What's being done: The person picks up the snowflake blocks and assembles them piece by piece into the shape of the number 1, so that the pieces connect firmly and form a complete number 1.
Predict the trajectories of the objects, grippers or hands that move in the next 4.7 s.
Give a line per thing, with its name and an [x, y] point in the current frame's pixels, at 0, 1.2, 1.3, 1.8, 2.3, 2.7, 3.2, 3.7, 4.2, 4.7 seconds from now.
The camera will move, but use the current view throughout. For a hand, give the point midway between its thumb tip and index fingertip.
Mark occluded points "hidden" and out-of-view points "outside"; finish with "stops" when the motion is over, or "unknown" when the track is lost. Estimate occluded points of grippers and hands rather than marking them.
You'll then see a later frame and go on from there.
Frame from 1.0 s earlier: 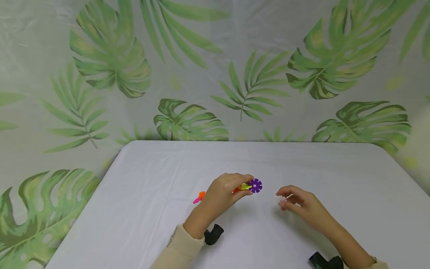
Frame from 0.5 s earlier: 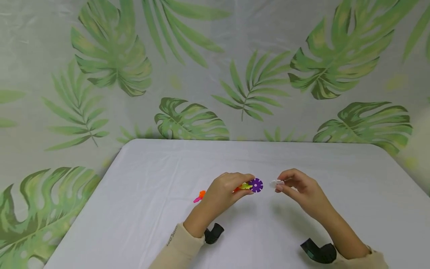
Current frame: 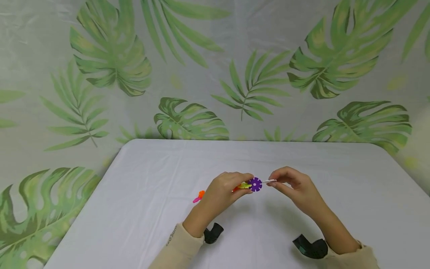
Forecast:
multicolored snowflake block chain: [228, 191] [228, 192] [227, 191] [232, 190] [240, 200] [249, 205] [260, 209] [258, 210] [254, 211] [256, 215]
white snowflake block: [268, 182] [269, 185] [269, 185] [266, 183] [273, 176] [270, 171] [262, 167] [259, 170] [255, 174] [252, 182]
left hand: [255, 185] [256, 186] [256, 187] [256, 186] [258, 186] [259, 188] [261, 187] [260, 188] [255, 190] [254, 196]
right hand: [274, 183] [272, 187] [272, 187] [271, 185] [276, 177] [274, 169] [268, 165] [264, 168] [260, 172] [257, 180]

